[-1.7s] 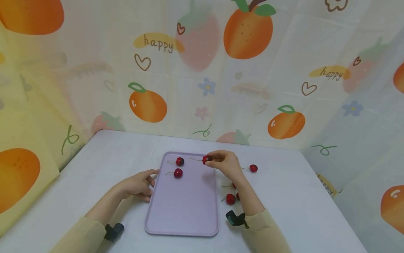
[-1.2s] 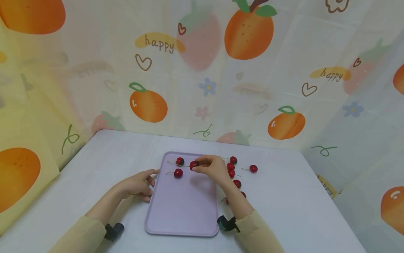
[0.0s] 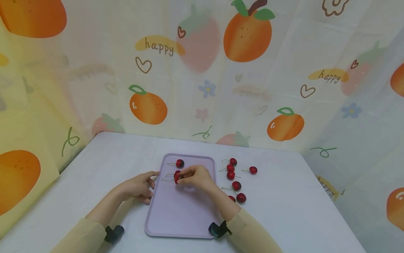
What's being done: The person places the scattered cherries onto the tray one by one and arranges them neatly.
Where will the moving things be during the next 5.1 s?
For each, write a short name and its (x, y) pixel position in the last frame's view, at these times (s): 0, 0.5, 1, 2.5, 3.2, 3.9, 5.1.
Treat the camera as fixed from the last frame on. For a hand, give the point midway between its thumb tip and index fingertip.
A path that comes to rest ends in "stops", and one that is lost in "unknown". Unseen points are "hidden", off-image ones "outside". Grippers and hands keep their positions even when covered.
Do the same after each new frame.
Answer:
red cherry with stem: (179, 179) (179, 183) (179, 185) stops
right hand: (176, 178) (177, 181) (176, 183) (176, 184) (176, 179) (196, 164) (242, 153)

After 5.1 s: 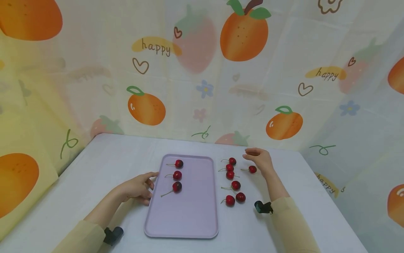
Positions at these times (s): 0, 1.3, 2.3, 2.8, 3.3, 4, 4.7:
red cherry with stem: (252, 169) (252, 169) (252, 169) (252, 169) (252, 166) (247, 162) (236, 161)
right hand: (241, 152) (247, 166) (247, 168) (247, 168) (247, 165) (242, 160) (230, 160)

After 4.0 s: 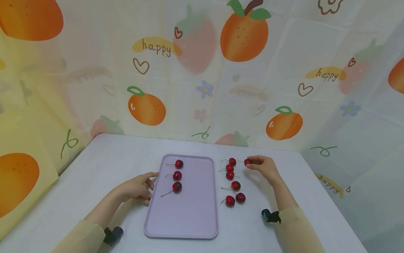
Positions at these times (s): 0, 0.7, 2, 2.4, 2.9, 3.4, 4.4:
red cherry with stem: (247, 162) (236, 161) (194, 176) (184, 182) (178, 189) (176, 194) (178, 201)
right hand: (243, 160) (230, 160) (189, 175) (180, 181) (173, 187) (171, 193) (173, 199)

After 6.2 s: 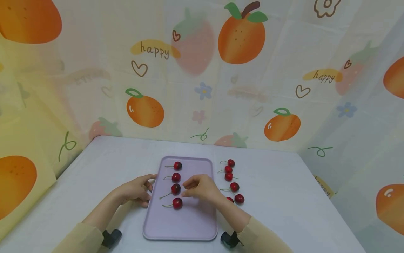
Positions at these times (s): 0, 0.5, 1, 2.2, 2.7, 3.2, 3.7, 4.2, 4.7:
right hand: (180, 189) (197, 172) (215, 159) (229, 158) (229, 160) stops

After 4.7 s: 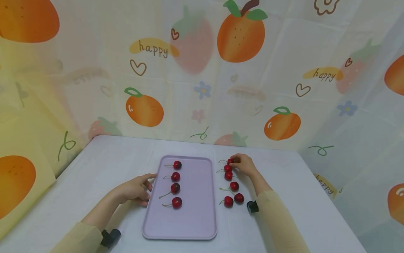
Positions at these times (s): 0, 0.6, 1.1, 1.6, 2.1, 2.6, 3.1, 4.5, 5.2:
red cherry with stem: (230, 162) (231, 160) (230, 156) (223, 156) (213, 159) (202, 165) (188, 178) (175, 209) (176, 213)
right hand: (226, 161) (227, 159) (226, 155) (219, 155) (208, 158) (198, 164) (184, 177) (171, 209) (172, 213)

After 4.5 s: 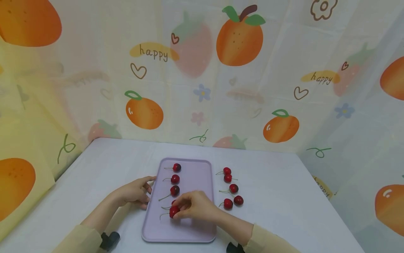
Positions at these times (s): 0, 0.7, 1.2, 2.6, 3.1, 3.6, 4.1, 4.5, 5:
right hand: (170, 211) (172, 216) (173, 217) (175, 213) (187, 193) (201, 176) (215, 163) (221, 162) (224, 163)

